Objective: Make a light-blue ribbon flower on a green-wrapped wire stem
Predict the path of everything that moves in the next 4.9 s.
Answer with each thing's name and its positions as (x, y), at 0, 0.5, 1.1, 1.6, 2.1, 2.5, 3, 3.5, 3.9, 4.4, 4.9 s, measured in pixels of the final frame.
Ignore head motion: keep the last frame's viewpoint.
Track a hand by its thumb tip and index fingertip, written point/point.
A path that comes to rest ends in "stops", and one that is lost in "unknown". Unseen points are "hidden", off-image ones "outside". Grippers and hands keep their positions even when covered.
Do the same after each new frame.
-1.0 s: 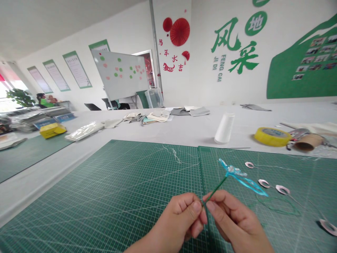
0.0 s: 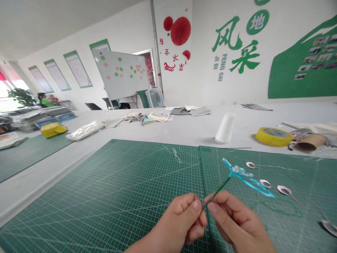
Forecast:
left hand: (203, 199)/(203, 222) (208, 203)/(200, 208) (208, 203)/(199, 211) (208, 206)/(194, 209) (206, 204)/(198, 213) (204, 200)/(203, 220) (204, 202)/(202, 220) (208, 207)/(198, 212) (200, 198)/(198, 213) (203, 198)/(204, 220) (212, 212)/(201, 210)

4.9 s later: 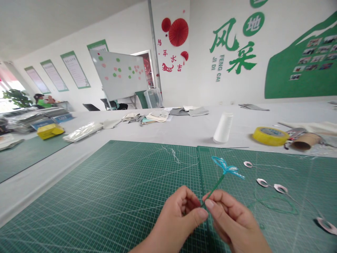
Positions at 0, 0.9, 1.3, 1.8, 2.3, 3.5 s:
light-blue ribbon flower on green stem: (223, 176) (222, 175) (230, 178) (232, 180) (230, 179) (237, 186)
left hand: (210, 212)/(199, 209) (207, 214)/(208, 224) (197, 202)/(194, 212) (195, 197)/(195, 214) (196, 199)/(197, 221) (193, 201)/(192, 218)
right hand: (207, 196)/(204, 206) (207, 198)/(205, 210) (207, 196)/(206, 204) (207, 197)/(206, 210) (206, 196)/(204, 205) (206, 196)/(202, 198)

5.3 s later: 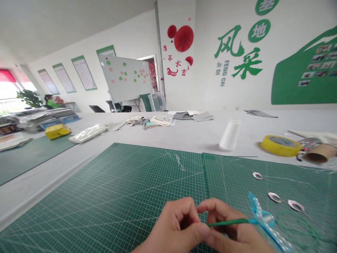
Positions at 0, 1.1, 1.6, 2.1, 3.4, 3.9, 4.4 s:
light-blue ribbon flower on green stem: (249, 221) (234, 208) (227, 194) (251, 218) (223, 207) (221, 190) (262, 247)
left hand: (213, 231)/(191, 231) (197, 223)/(196, 233) (192, 203)/(194, 213) (201, 212)/(205, 226) (188, 207)/(191, 219) (187, 197)/(191, 208) (201, 227)/(206, 241)

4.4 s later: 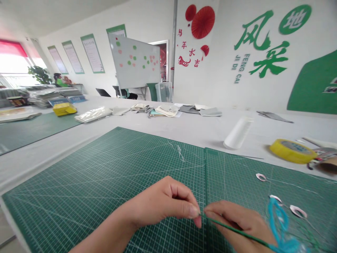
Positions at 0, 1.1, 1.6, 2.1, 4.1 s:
light-blue ribbon flower on green stem: (269, 245) (227, 205) (223, 187) (251, 227) (257, 247)
left hand: (200, 215)/(204, 228) (184, 205)/(188, 215) (187, 188)/(189, 200) (196, 210)/(198, 222) (195, 215)/(196, 227)

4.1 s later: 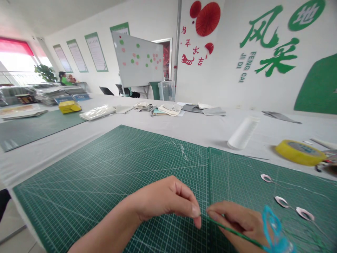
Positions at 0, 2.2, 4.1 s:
light-blue ribbon flower on green stem: (265, 247) (282, 245) (239, 192)
left hand: (200, 213)/(201, 224) (203, 221)/(205, 235) (196, 190)/(198, 203)

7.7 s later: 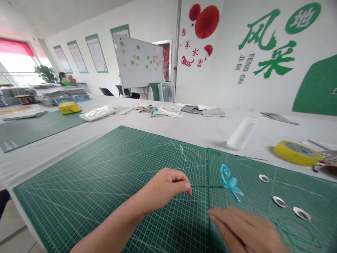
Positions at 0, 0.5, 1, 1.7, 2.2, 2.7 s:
light-blue ribbon flower on green stem: (225, 187) (231, 188) (284, 244) (231, 241) (225, 185) (247, 205)
left hand: (190, 186)/(191, 197) (192, 187)/(193, 198) (201, 221)/(204, 235) (185, 212)/(189, 228) (189, 185)/(190, 196) (197, 195)/(198, 209)

